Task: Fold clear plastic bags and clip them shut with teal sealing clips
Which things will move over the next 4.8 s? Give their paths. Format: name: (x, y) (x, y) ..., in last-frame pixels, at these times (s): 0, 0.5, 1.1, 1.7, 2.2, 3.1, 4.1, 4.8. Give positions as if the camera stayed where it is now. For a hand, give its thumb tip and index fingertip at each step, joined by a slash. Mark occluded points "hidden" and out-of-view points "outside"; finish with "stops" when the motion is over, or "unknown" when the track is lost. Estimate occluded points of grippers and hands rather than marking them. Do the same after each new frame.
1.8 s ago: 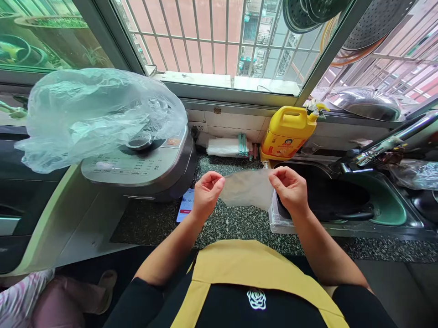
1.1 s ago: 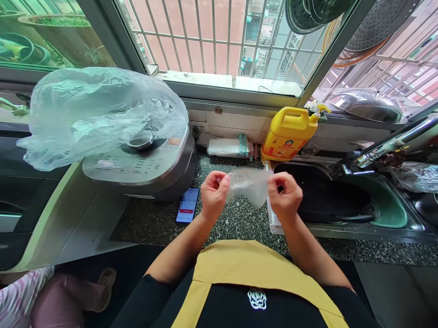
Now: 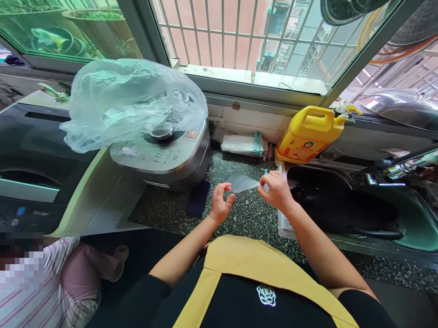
small clear plastic bag: (242, 183) (254, 192) (267, 186) (245, 187) (246, 181) (256, 174) (229, 188) (239, 195)
left hand: (235, 192)/(232, 188) (247, 203)/(243, 185) (254, 185)/(254, 189) (243, 180)/(241, 184) (230, 174)/(228, 177) (255, 180)/(256, 184) (216, 160)/(209, 170) (234, 172)/(229, 181)
right hand: (258, 183)/(260, 189) (266, 190)/(270, 195) (279, 191)/(282, 182) (260, 164)/(250, 159) (258, 165)/(262, 169) (255, 184)/(256, 187) (247, 205)/(246, 211) (247, 178)/(250, 182)

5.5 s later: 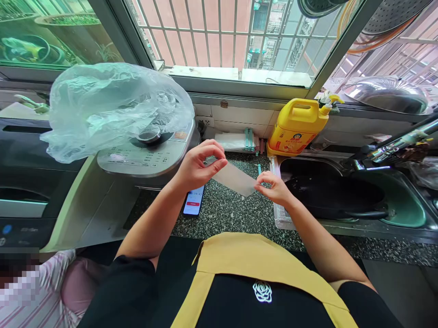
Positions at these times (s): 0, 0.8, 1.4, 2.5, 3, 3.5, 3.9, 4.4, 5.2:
small clear plastic bag: (234, 179) (232, 179) (247, 169) (253, 175) (251, 178) (253, 189) (248, 192) stops
left hand: (229, 162)/(225, 166) (229, 164)/(223, 168) (230, 177)/(236, 180) (242, 172)/(241, 175) (238, 169)/(241, 170) (238, 171)/(242, 173) (239, 180)/(246, 181) (238, 180)/(242, 176) (238, 175)/(244, 176)
right hand: (253, 185)/(257, 187) (244, 182)/(247, 185) (254, 178)/(260, 181) (268, 177)/(267, 178) (250, 191)/(250, 197) (264, 177)/(260, 179) (257, 177)/(259, 181) (255, 184)/(263, 190) (262, 180)/(255, 166)

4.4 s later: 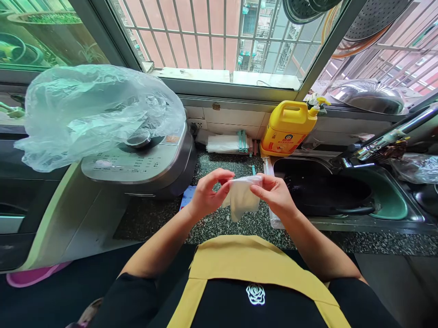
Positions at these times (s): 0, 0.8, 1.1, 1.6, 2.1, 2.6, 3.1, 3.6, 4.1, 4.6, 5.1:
small clear plastic bag: (243, 196) (241, 196) (241, 194) (239, 194) (236, 199) (235, 201) (238, 204) (235, 206) (230, 199) (236, 196) (236, 202)
left hand: (232, 184)/(235, 179) (231, 179)/(238, 179) (230, 178)/(233, 170) (236, 181)/(233, 187) (240, 196)/(235, 192) (233, 193)/(231, 191) (232, 189)/(232, 195) (232, 193)/(231, 199) (216, 190)/(216, 190) (234, 198)/(233, 191) (233, 202)/(242, 200)
right hand: (249, 186)/(256, 192) (255, 183)/(249, 169) (248, 181)/(251, 185) (249, 181)/(250, 182) (246, 188)/(251, 194) (244, 193)/(248, 198) (238, 209)/(240, 204) (239, 200)/(239, 194) (236, 195)/(237, 199) (242, 191)/(245, 194) (237, 195)/(242, 196)

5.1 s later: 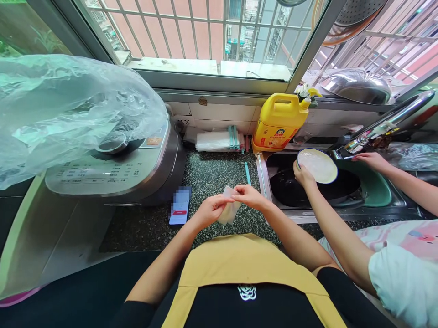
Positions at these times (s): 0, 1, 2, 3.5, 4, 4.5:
small clear plastic bag: (229, 205) (217, 204) (220, 211) (222, 197) (222, 200) (220, 201)
teal sealing clip: (247, 174) (247, 174) (251, 172) (241, 208) (243, 210) (240, 208)
left hand: (226, 205)/(235, 202) (213, 205)/(219, 206) (219, 210)/(221, 211) (221, 189)/(218, 201) (219, 191)/(219, 202) (216, 191)/(217, 201)
right hand: (229, 198)/(234, 198) (250, 182)/(252, 183) (250, 184)/(251, 185) (252, 202)/(249, 200) stops

